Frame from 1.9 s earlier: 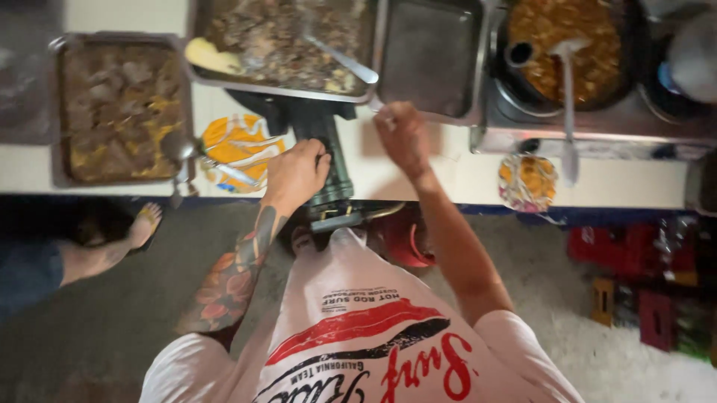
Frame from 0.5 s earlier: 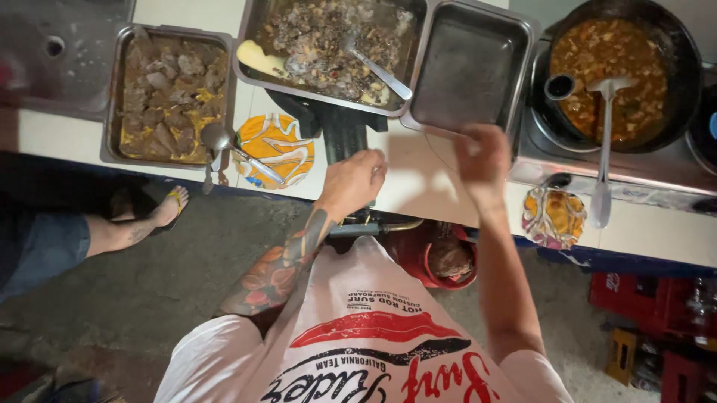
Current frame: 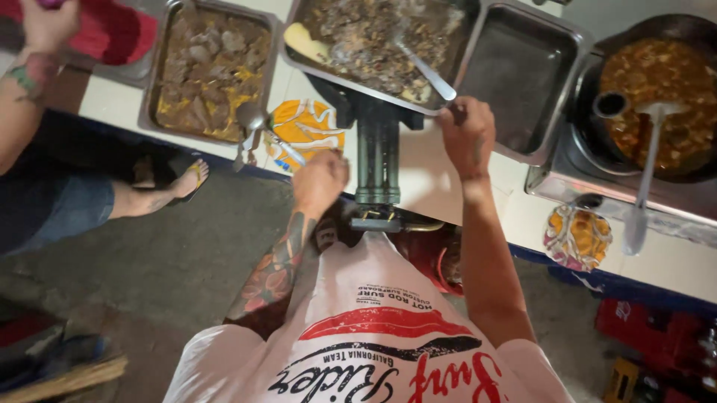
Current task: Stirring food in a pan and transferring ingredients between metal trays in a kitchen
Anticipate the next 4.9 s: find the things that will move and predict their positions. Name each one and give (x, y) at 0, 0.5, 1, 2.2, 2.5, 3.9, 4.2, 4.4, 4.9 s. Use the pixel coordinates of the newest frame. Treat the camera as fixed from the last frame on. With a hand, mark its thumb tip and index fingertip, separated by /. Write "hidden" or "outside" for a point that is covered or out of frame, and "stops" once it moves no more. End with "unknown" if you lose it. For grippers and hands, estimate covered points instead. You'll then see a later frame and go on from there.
long-handled steel ladle: (419, 63) (419, 63) (419, 63) (419, 63) (419, 63) (417, 48) (421, 41) (424, 32) (429, 41)
short steel serving spoon: (274, 137) (269, 135) (269, 132) (385, 39) (406, 33) (377, 46) (377, 49) (378, 50) (375, 35)
left hand: (343, 164)/(338, 167) (303, 154)/(289, 159) (270, 152)/(268, 153) (368, 51)/(373, 46) (383, 48)/(389, 42) (362, 74)/(354, 70) (362, 70)/(355, 77) (363, 72)/(356, 83) (345, 57)/(359, 52)
right hand: (441, 110)/(456, 104) (444, 119)/(457, 116) (444, 117)/(457, 113) (443, 118)/(442, 120) (443, 114)/(448, 127) (439, 58)/(444, 72) (431, 50)/(449, 65) (437, 34)/(460, 47) (449, 56)/(451, 52)

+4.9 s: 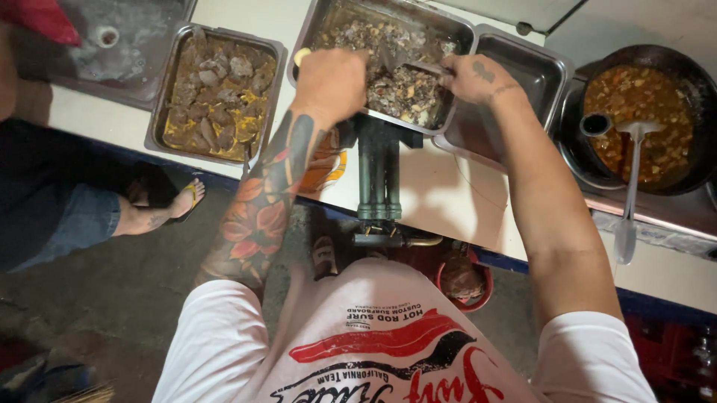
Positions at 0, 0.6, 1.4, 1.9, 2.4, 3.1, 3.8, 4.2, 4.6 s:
long-handled steel ladle: (425, 67) (428, 63) (421, 90) (436, 65) (437, 54) (464, 47) (449, 75) (439, 84) (451, 85)
short steel serving spoon: (376, 62) (386, 59) (394, 63) (392, 68) (389, 74) (377, 76) (237, 148) (242, 150) (237, 127)
left hand: (349, 81)/(361, 77) (360, 73)/(367, 77) (378, 88)/(376, 86) (375, 90)/(373, 90) (360, 93)/(366, 94) (354, 92)/(356, 94) (242, 172)/(233, 172) (260, 169)/(241, 165) (254, 151)/(239, 136)
right hand: (444, 80)/(445, 77) (446, 70)/(446, 69) (421, 102)/(433, 101) (461, 68)/(461, 68) (480, 56)/(477, 49) (496, 71)/(486, 83) (466, 124)/(456, 123) (454, 133)/(444, 133) (461, 135)/(452, 134)

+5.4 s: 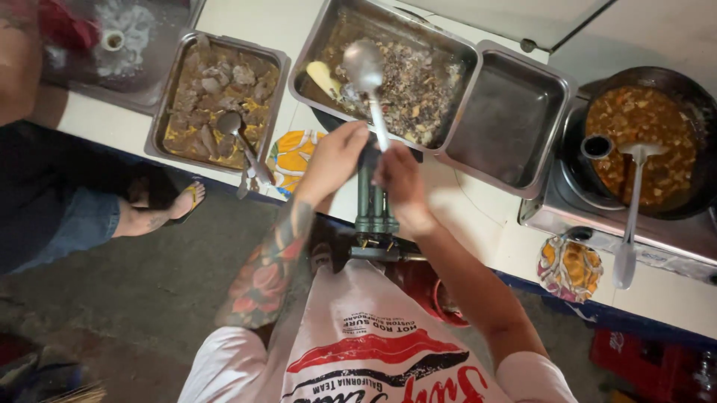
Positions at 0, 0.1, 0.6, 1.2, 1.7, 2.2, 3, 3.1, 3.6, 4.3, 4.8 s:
long-handled steel ladle: (372, 95) (356, 89) (297, 76) (324, 65) (423, 65) (428, 91) (350, 56) (350, 57) (326, 26) (350, 29) (335, 33)
left hand: (367, 129)/(371, 125) (362, 126)/(369, 121) (280, 102)/(282, 92) (305, 76)/(312, 70) (419, 73)/(423, 75) (397, 97)/(408, 93) (334, 70)/(335, 50) (333, 64)/(333, 65) (316, 50)/(311, 37) (329, 54)/(327, 45) (319, 53)/(323, 52)
right hand: (388, 154)/(379, 153) (369, 149)/(361, 150) (308, 203)/(308, 188) (313, 194)/(320, 191) (329, 202)/(326, 196) (347, 214)/(344, 209) (327, 195)/(329, 189) (326, 189)/(329, 185) (328, 202)/(330, 196) (336, 202)/(337, 197) (319, 205)/(315, 187)

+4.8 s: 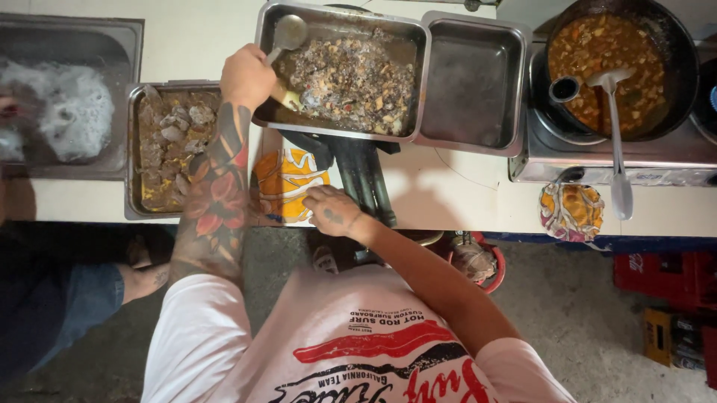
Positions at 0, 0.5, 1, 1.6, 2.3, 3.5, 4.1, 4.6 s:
long-handled steel ladle: (278, 48) (266, 45) (293, 51) (294, 51) (292, 48) (290, 52) (288, 58) (266, 41)
left hand: (268, 73)/(272, 70) (268, 75)/(253, 66) (276, 72)/(278, 72) (271, 65)/(277, 69) (267, 68)/(271, 65) (268, 80)/(268, 75) (267, 83)/(267, 78) (271, 77)/(249, 62)
right hand: (312, 220)/(303, 203) (308, 203)/(303, 195) (308, 194)/(302, 187) (309, 199)/(304, 191) (316, 203)/(309, 192) (575, 176)/(569, 184) (570, 178)/(558, 187) (351, 215)/(350, 209)

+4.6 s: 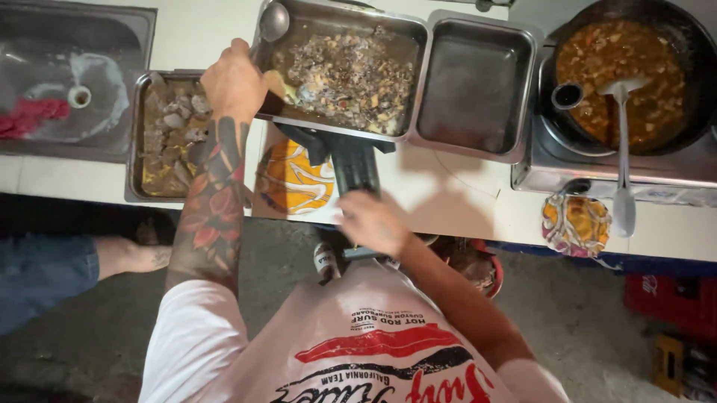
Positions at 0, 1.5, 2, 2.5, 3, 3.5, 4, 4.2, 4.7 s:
long-handled steel ladle: (263, 38) (277, 26) (264, 31) (249, 65) (262, 88) (263, 100) (244, 109) (235, 123) (257, 95)
left hand: (267, 73)/(246, 58) (261, 51)/(262, 46) (275, 78)/(246, 51) (237, 93)/(237, 84) (245, 117)/(246, 105) (252, 133)/(250, 121) (239, 136)/(236, 129) (234, 142)/(228, 136) (249, 124)/(245, 117)
right hand: (338, 215)/(338, 209) (308, 197)/(310, 194) (312, 199)/(313, 192) (299, 195)/(306, 180) (298, 195)/(307, 187) (303, 190)/(299, 181) (305, 190)/(301, 180) (305, 189)/(303, 182) (301, 190)/(307, 184)

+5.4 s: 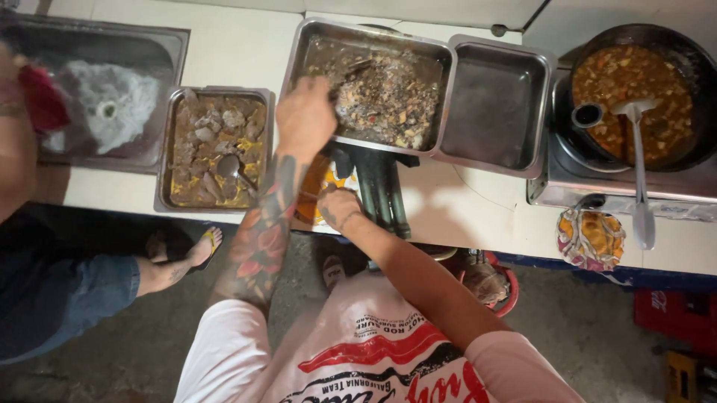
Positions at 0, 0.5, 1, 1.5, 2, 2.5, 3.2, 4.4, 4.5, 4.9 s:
long-handled steel ladle: (339, 78) (380, 52) (396, 73) (414, 95) (397, 103) (364, 98) (362, 99) (335, 117) stops
left hand: (324, 103)/(326, 91) (374, 74)/(380, 61) (386, 95)/(390, 85) (398, 109)/(404, 99) (382, 118)/(384, 113) (343, 115)/(348, 103) (344, 114)/(348, 100) (321, 140)/(322, 127) stops

